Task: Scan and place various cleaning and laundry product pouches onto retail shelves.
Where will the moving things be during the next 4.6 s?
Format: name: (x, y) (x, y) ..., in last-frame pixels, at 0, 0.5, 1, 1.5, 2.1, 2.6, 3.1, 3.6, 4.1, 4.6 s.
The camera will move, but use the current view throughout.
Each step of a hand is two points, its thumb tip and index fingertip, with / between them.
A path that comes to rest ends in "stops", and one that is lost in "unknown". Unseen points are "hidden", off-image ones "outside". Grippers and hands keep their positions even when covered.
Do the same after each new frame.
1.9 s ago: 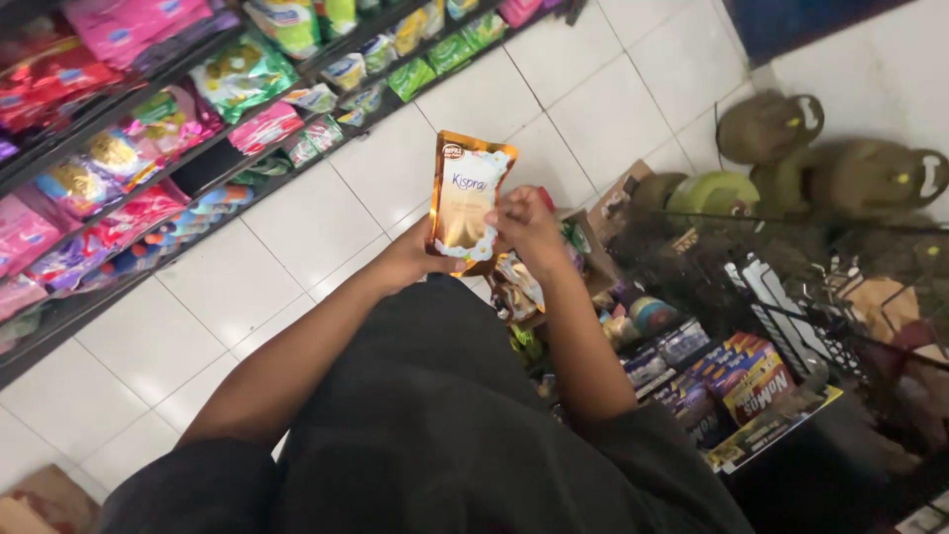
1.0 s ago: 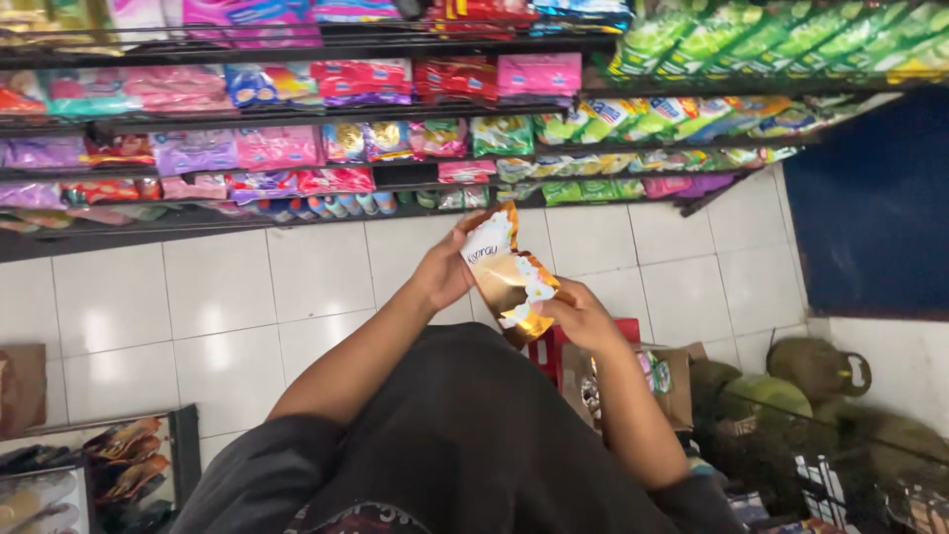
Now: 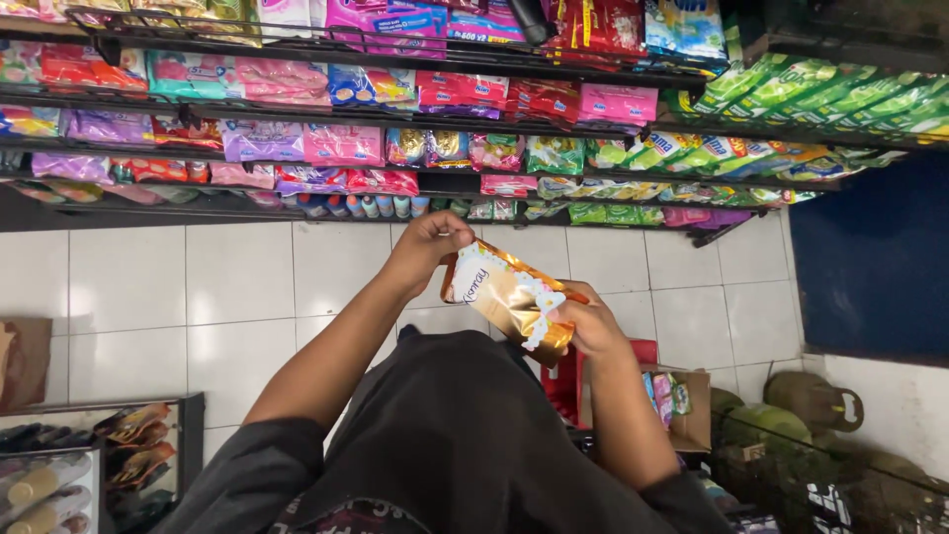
gold Kispray pouch: (509, 297) (468, 225) (462, 204) (423, 211) (291, 190) (256, 184) (252, 183) (320, 199) (337, 208) (424, 181)
black handheld barcode scanner: (531, 19) (531, 19) (531, 19) outside (428, 238) (370, 268) (373, 266) (496, 33) (501, 20) (501, 20)
left hand: (468, 237)/(467, 239) (464, 212)/(511, 226) (429, 188)/(467, 184) (426, 211)/(434, 195) (316, 195)/(317, 177) (277, 187)/(301, 176) (269, 186)/(301, 176) (315, 203)/(351, 184) (322, 203)/(373, 185) (414, 186)/(406, 175)
right hand: (557, 313)/(534, 298) (472, 298)/(475, 280) (486, 133)/(495, 86) (512, 22)/(535, 2) (439, 263)/(445, 254) (370, 301)/(374, 280) (372, 300)/(374, 286) (486, 79)/(507, 24) (456, 63)/(469, 28) (435, 248)/(434, 206)

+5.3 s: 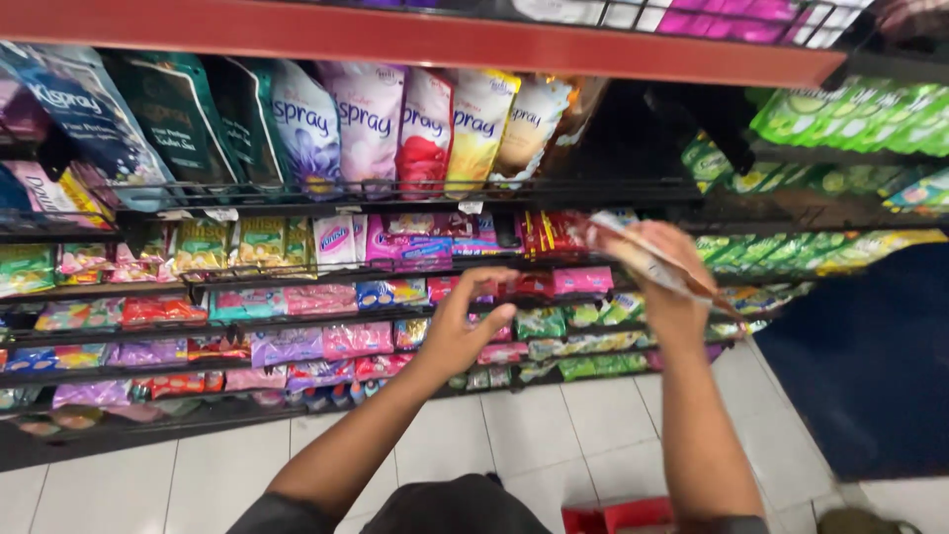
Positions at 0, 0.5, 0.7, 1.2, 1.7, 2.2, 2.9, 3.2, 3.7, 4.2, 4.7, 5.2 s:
gold Kispray pouch: (652, 260) (636, 129) (629, 122) (615, 119) (608, 117) (578, 122) (582, 168) (582, 168) hidden hidden hidden hidden
left hand: (515, 312)/(507, 279) (510, 295)/(503, 280) (526, 292)/(519, 280) (547, 295)/(542, 288) (533, 296)/(530, 292) (498, 306)/(497, 301) (491, 371)/(490, 365) (468, 456)/(464, 454) (410, 502)/(394, 498) (484, 496)/(480, 495) (556, 468)/(548, 461) (552, 477)/(543, 469)
right hand: (627, 257)/(638, 235) (617, 161)/(612, 148) (600, 158)/(592, 151) (573, 172)/(563, 162) (566, 171)/(556, 159) (548, 169)/(553, 166) (597, 299)/(597, 294) outside outside outside outside outside

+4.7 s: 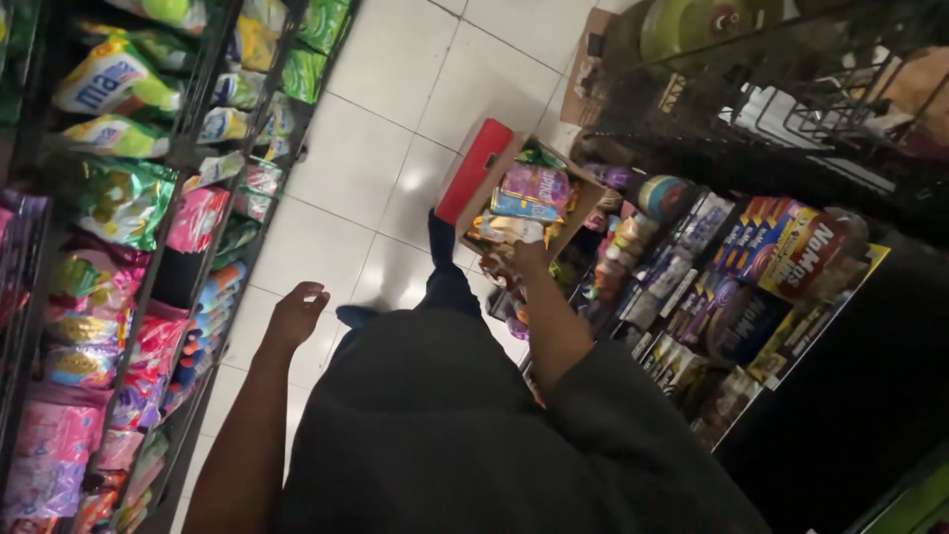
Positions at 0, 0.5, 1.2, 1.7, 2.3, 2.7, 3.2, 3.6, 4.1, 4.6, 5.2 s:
gold Kispray pouch: (510, 230) (510, 230) (510, 237) (470, 220) (76, 518) (56, 505) (57, 510) (26, 492) outside outside outside
left hand: (327, 295)/(321, 288) (338, 297)/(329, 291) (344, 292)/(337, 286) (372, 298)/(364, 285) (293, 376)/(250, 327) (236, 421)/(236, 359) (229, 418)/(229, 368) (208, 400)/(201, 345) (157, 362)/(99, 323) outside outside
right hand: (518, 244)/(527, 248) (535, 240)/(537, 236) (529, 233)/(518, 232) (475, 231)/(486, 210) (222, 458)/(205, 410) (259, 413)/(262, 383) (256, 394)/(254, 385) (227, 366)/(226, 356) (144, 349)/(142, 340) (71, 492)/(44, 476) outside

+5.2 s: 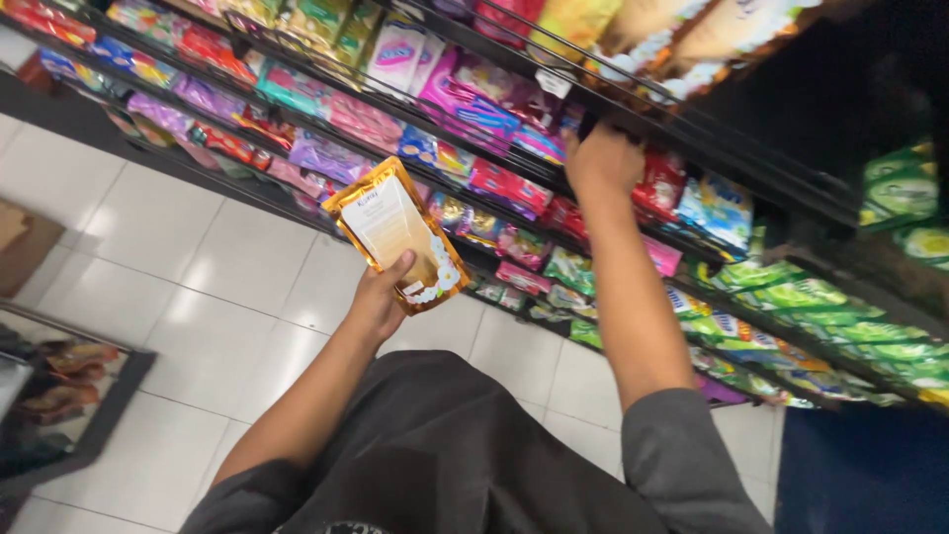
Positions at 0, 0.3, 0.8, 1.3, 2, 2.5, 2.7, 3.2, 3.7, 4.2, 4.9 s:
gold Kispray pouch: (397, 236) (337, 209) (322, 172) (306, 167) (307, 165) (304, 160) (299, 158) (295, 161) (298, 190) (458, 242) (786, 247)
black handheld barcode scanner: (590, 125) (591, 121) (515, 244) (449, 264) (430, 268) (412, 257) (408, 260) (550, 168) (579, 120) (580, 143) (580, 143)
left hand: (410, 255)/(419, 235) (351, 230)/(362, 215) (314, 186)/(344, 183) (272, 160)/(339, 162) (278, 161)/(339, 159) (288, 177)/(343, 166) (282, 179)/(336, 162) (281, 178)/(323, 158) (296, 184)/(344, 177) (429, 241)/(431, 217) (529, 139)/(544, 161)
right hand: (566, 133)/(613, 120) (576, 123)/(606, 117) (472, 276)/(499, 232) (466, 285)/(457, 242) (439, 278)/(429, 246) (407, 285)/(412, 259) (401, 288)/(405, 260) (520, 204)/(539, 166) (564, 113)/(580, 104) (426, 289)/(437, 272) (732, 233)/(758, 203)

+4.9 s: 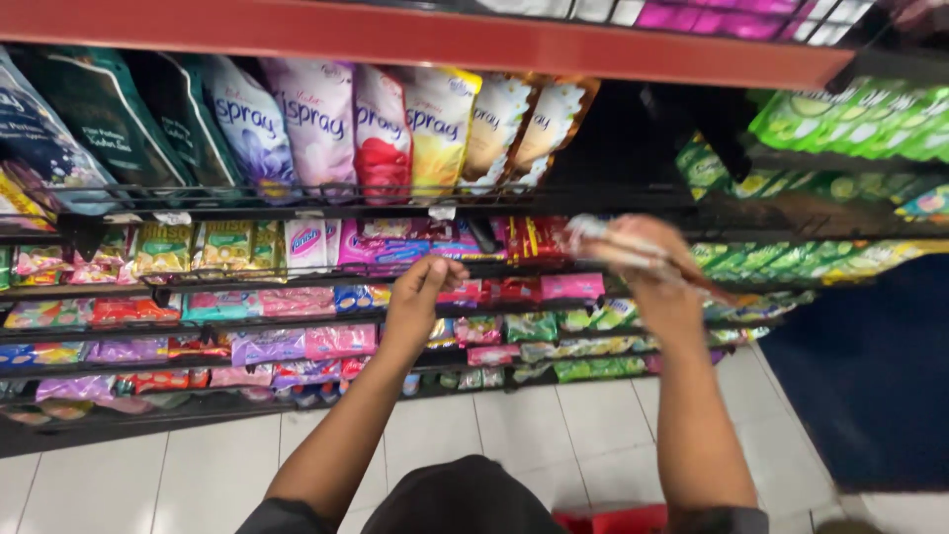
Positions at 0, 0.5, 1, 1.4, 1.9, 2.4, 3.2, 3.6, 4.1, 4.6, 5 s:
gold Kispray pouch: (649, 258) (626, 132) (592, 132) (591, 133) (565, 185) stops
gold Kispray pouch: hidden hidden hidden hidden hidden outside outside outside (711, 510) (663, 501) (577, 458)
left hand: (442, 263)/(461, 272) (505, 275)/(514, 282) (527, 288)/(534, 292) (526, 306)/(533, 311) (440, 389)/(452, 391) outside (538, 504)/(531, 505) outside outside/(691, 529) (656, 519)/(657, 515) (562, 494)/(559, 486)
right hand: (615, 262)/(618, 236) (619, 166)/(616, 153) (597, 186)/(587, 158) (591, 185)/(584, 170) (598, 265)/(609, 253) outside outside outside (709, 529)/outside (667, 517)/(669, 524) (590, 500)/(600, 499)

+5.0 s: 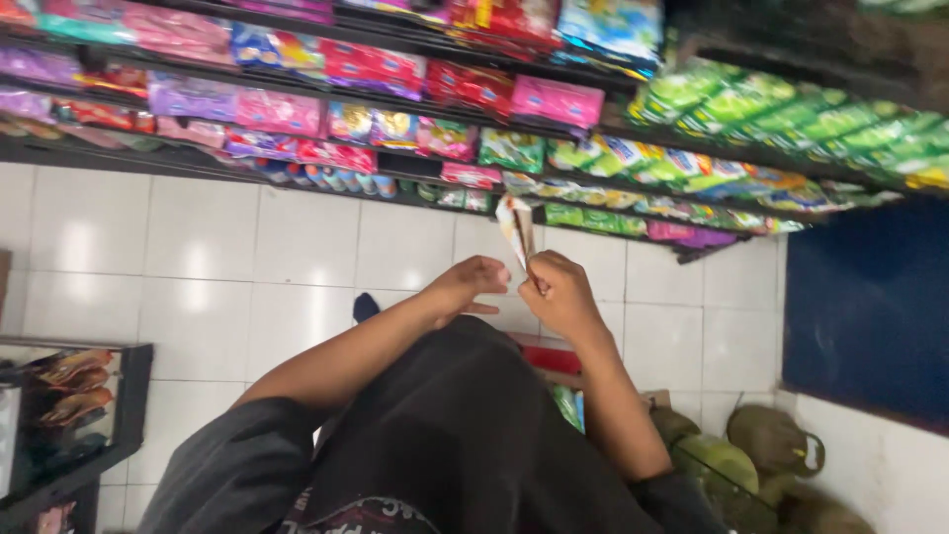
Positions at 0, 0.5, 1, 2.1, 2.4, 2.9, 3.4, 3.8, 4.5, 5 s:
gold Kispray pouch: (517, 234) (290, 189) (151, 151) (166, 104) (170, 100) (172, 113) (227, 132) (371, 145) outside outside
black handheld barcode scanner: outside outside outside (332, 210) (327, 204) outside outside stops
left hand: (500, 275)/(505, 271) (312, 208)/(332, 187) (121, 153)/(211, 139) (140, 100)/(200, 84) (143, 99)/(211, 86) (152, 103)/(201, 80) (229, 113)/(251, 103) (349, 136)/(358, 123) (449, 45)/(459, 32) (505, 30)/(508, 16)
right hand: (523, 284)/(535, 285) (362, 111)/(365, 89) outside (275, 249)/(282, 216) (286, 242)/(293, 210) (361, 9)/outside (272, 153)/(293, 103) (386, 184)/(404, 143) outside outside

